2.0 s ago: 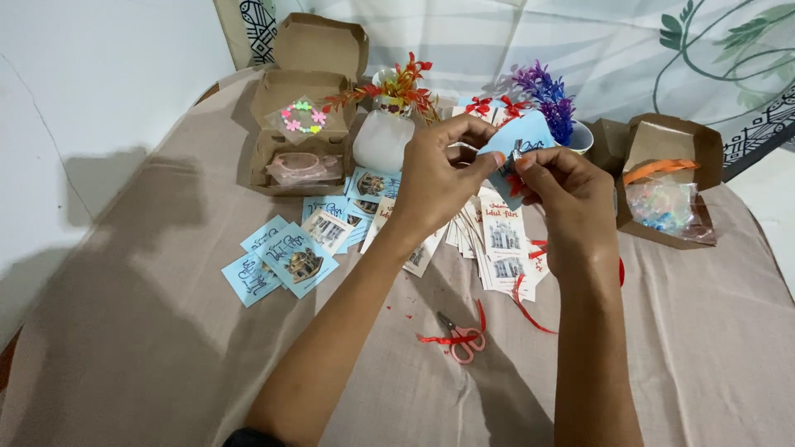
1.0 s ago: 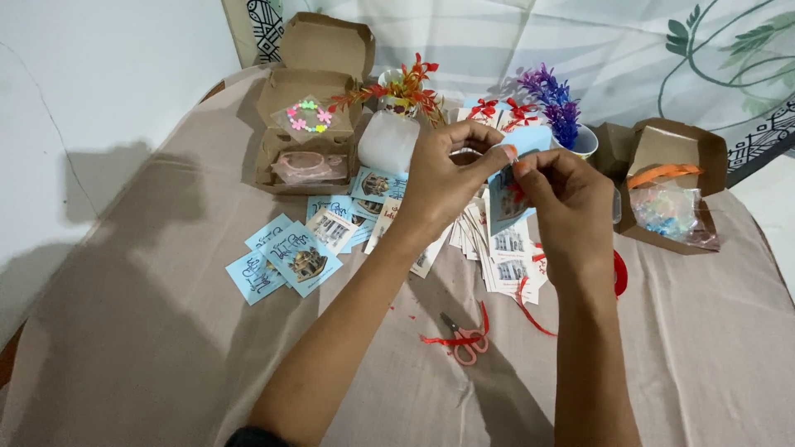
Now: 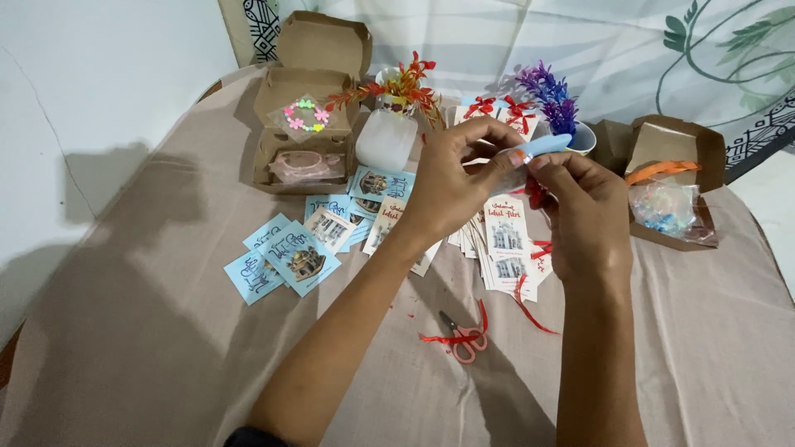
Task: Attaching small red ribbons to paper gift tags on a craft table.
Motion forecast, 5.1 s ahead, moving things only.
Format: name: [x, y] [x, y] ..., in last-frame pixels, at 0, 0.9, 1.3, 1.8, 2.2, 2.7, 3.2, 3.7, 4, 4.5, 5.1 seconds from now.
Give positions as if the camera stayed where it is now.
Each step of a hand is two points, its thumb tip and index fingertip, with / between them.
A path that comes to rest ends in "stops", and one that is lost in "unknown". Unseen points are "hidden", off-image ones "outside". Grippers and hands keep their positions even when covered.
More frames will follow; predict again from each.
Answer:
blue paper gift tag: [527, 161] [528, 172] [527, 173] [526, 175] [528, 173] [527, 178] [533, 198] [524, 182] [526, 174] [530, 194] [527, 202]
small red ribbon bow: [533, 190] [529, 182] [528, 183] [526, 186] [534, 186] [537, 188] [538, 182] [532, 164] [536, 163] [532, 168] [529, 175]
left hand: [525, 148]/[525, 140] [521, 153]/[519, 144] [521, 155]/[516, 144] [519, 154]/[516, 141] [523, 156]/[522, 144] [535, 163]/[536, 155] [538, 166]/[538, 167] [524, 140]/[529, 156] [516, 141]/[527, 138] [508, 143]/[528, 135] [516, 171]/[527, 150]
right hand: [536, 160]/[527, 159] [535, 155]/[532, 149] [532, 157]/[532, 150] [528, 161]/[534, 152] [538, 159]/[539, 150] [532, 160]/[558, 158] [538, 158]/[572, 155] [535, 162]/[552, 143] [537, 160]/[557, 144] [533, 162]/[555, 120] [535, 170]/[558, 136]

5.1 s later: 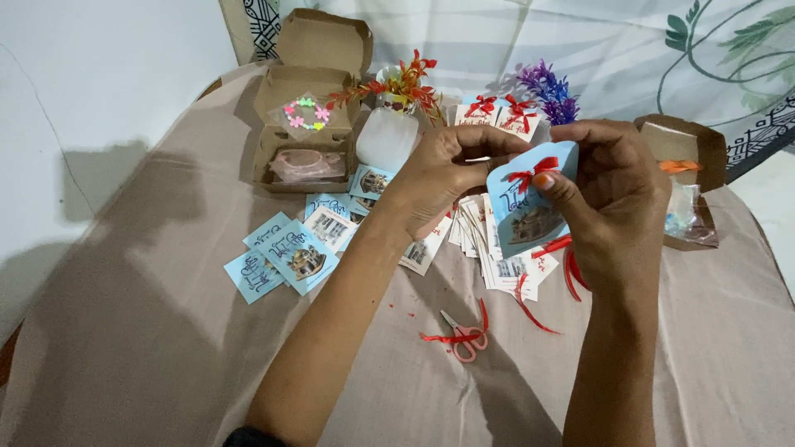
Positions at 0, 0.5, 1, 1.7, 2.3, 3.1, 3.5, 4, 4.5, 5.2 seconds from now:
blue paper gift tag: [528, 201] [526, 203] [527, 209] [533, 200] [533, 182] [530, 193] [537, 204] [529, 195] stops
small red ribbon bow: [530, 174] [529, 174] [530, 175] [549, 165] [561, 151] [562, 158] [567, 159] [560, 156] stops
left hand: [517, 170]/[528, 148] [508, 163]/[526, 145] [518, 162]/[527, 145] [530, 166]/[540, 150] [516, 173]/[534, 173] [524, 177]/[539, 170] [529, 177]/[553, 153] [545, 157]/[555, 146] [545, 156]/[552, 144] [541, 154]/[549, 137]
right hand: [536, 169]/[560, 134] [535, 173]/[555, 138] [535, 173]/[553, 141] [553, 162]/[580, 135] [563, 145]/[602, 125] [553, 162]/[591, 130] [564, 158]/[599, 131] [561, 158]/[598, 131] [559, 151]/[597, 132] [563, 156]/[596, 130]

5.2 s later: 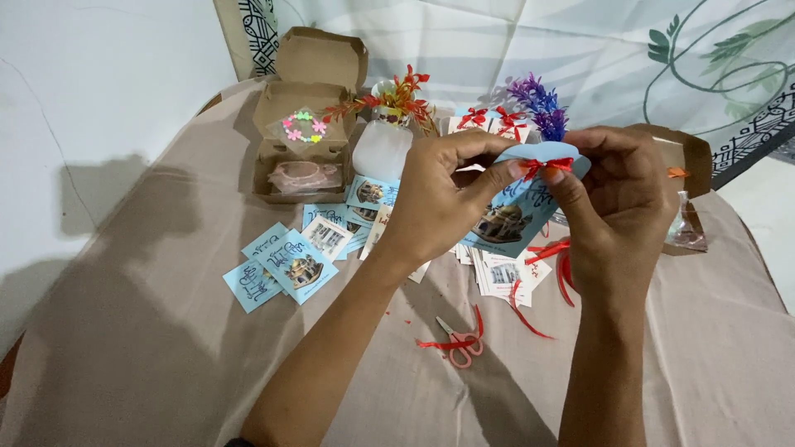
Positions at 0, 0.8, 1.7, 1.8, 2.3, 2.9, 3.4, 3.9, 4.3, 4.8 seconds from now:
blue paper gift tag: [519, 202] [512, 203] [520, 186] [520, 188] [519, 191] [518, 185] [513, 185] [504, 181] stops
small red ribbon bow: [543, 166] [540, 168] [538, 149] [539, 150] [536, 155] [533, 149] [528, 151] [521, 144] [532, 151] [522, 157]
left hand: [526, 165]/[533, 149] [523, 163]/[531, 153] [522, 160]/[523, 143] [524, 162]/[526, 144] [523, 165]/[524, 145] [520, 155]/[521, 145] [519, 152]/[521, 139] [510, 144]/[514, 142] [523, 156]/[523, 154] [516, 148]/[516, 151]
right hand: [548, 166]/[577, 141] [541, 165]/[574, 142] [558, 145]/[572, 145] [557, 145]/[572, 142] [561, 143]/[569, 149] [543, 152]/[545, 160] [533, 161]/[535, 164] [524, 161]/[528, 156] [533, 158]/[537, 164] [519, 164]/[519, 175]

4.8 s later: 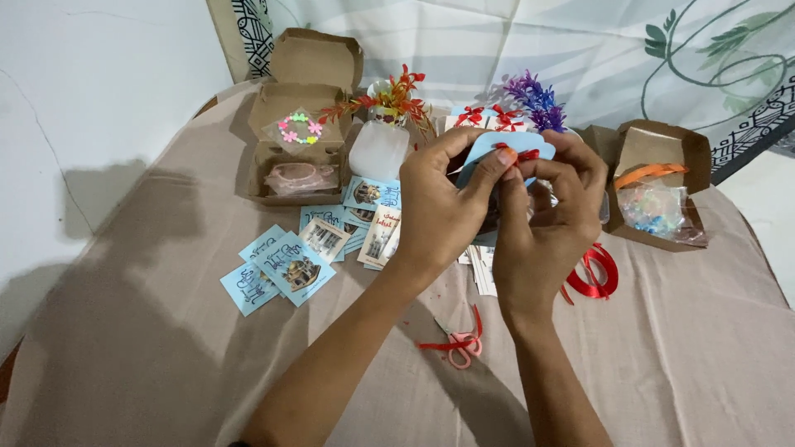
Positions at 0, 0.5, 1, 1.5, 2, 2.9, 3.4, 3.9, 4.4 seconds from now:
blue paper gift tag: [499, 180] [495, 187] [504, 195] [498, 198] [502, 189] [502, 183] [497, 180] [499, 195] [502, 190]
left hand: [509, 147]/[510, 149] [504, 142]/[509, 146] [517, 152]/[521, 136] [508, 149]/[510, 134] [510, 145]/[513, 137] [512, 147]/[512, 139] [506, 143]/[502, 130] [509, 148]/[510, 130] [509, 148]/[509, 128]
right hand: [513, 163]/[513, 174] [507, 169]/[511, 169] [532, 152]/[541, 151] [518, 156]/[525, 152] [532, 157]/[540, 150] [520, 155]/[529, 157] [509, 164]/[512, 168] [558, 155]/[518, 145] [520, 169]/[523, 151]

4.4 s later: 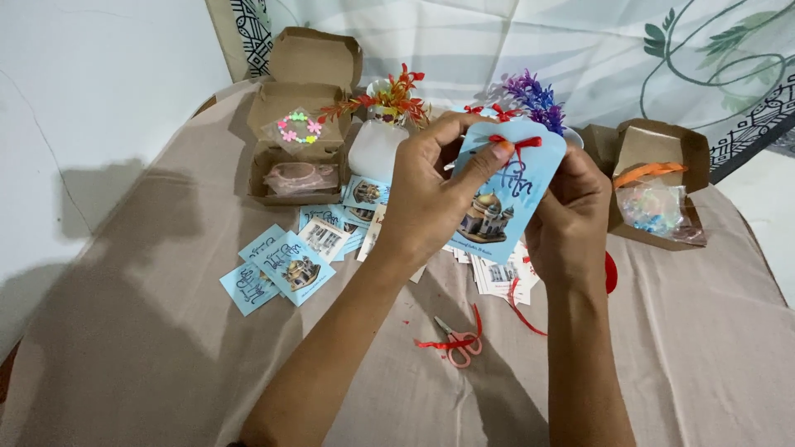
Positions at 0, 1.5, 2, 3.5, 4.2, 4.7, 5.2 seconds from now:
blue paper gift tag: [502, 189] [482, 175] [483, 170] [485, 185] [479, 193] [492, 171] [508, 148]
small red ribbon bow: [514, 144] [492, 136] [494, 139] [507, 159] [494, 160] [524, 141] [528, 107]
left hand: [509, 146]/[510, 127] [490, 135]/[481, 118] [491, 134]/[485, 126] [493, 154]/[496, 155] [478, 168]/[479, 154] [481, 181]/[481, 178] [485, 186]/[472, 198]
right hand: [520, 168]/[523, 150] [548, 156]/[530, 140] [502, 166]/[540, 136] [517, 159]/[514, 165] [514, 162]/[512, 161] [538, 149]/[534, 148] [518, 174]/[521, 183]

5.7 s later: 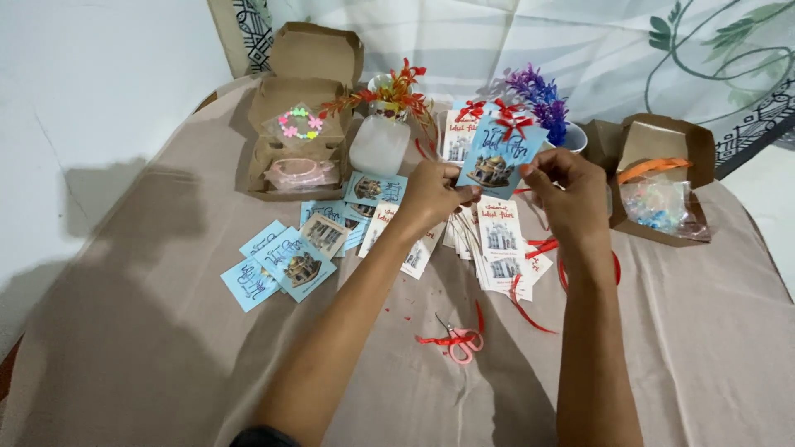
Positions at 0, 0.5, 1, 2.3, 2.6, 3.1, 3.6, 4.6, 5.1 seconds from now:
blue paper gift tag: [502, 156] [548, 152] [521, 136] [509, 144] stops
small red ribbon bow: [513, 125] [569, 124] [535, 109] [520, 123] stops
cream paper gift tag: [416, 252] [416, 252] [416, 252] [416, 252] [416, 252] [416, 252] [422, 252] [458, 245] [440, 261]
left hand: [477, 183]/[463, 193] [482, 202]/[474, 196] [474, 206]/[474, 201] [473, 209]/[474, 206] [472, 210]/[473, 207] [477, 209]/[478, 207] [440, 213]/[436, 201] [449, 224]/[466, 205] [444, 232]/[446, 224]
right hand: [525, 166]/[523, 171] [567, 158]/[567, 163] [536, 145]/[543, 143] [527, 150]/[541, 135] [551, 151]/[569, 131] [528, 213]/[536, 204] [509, 216]/[525, 208] [510, 214]/[518, 209] [531, 206]/[539, 198]

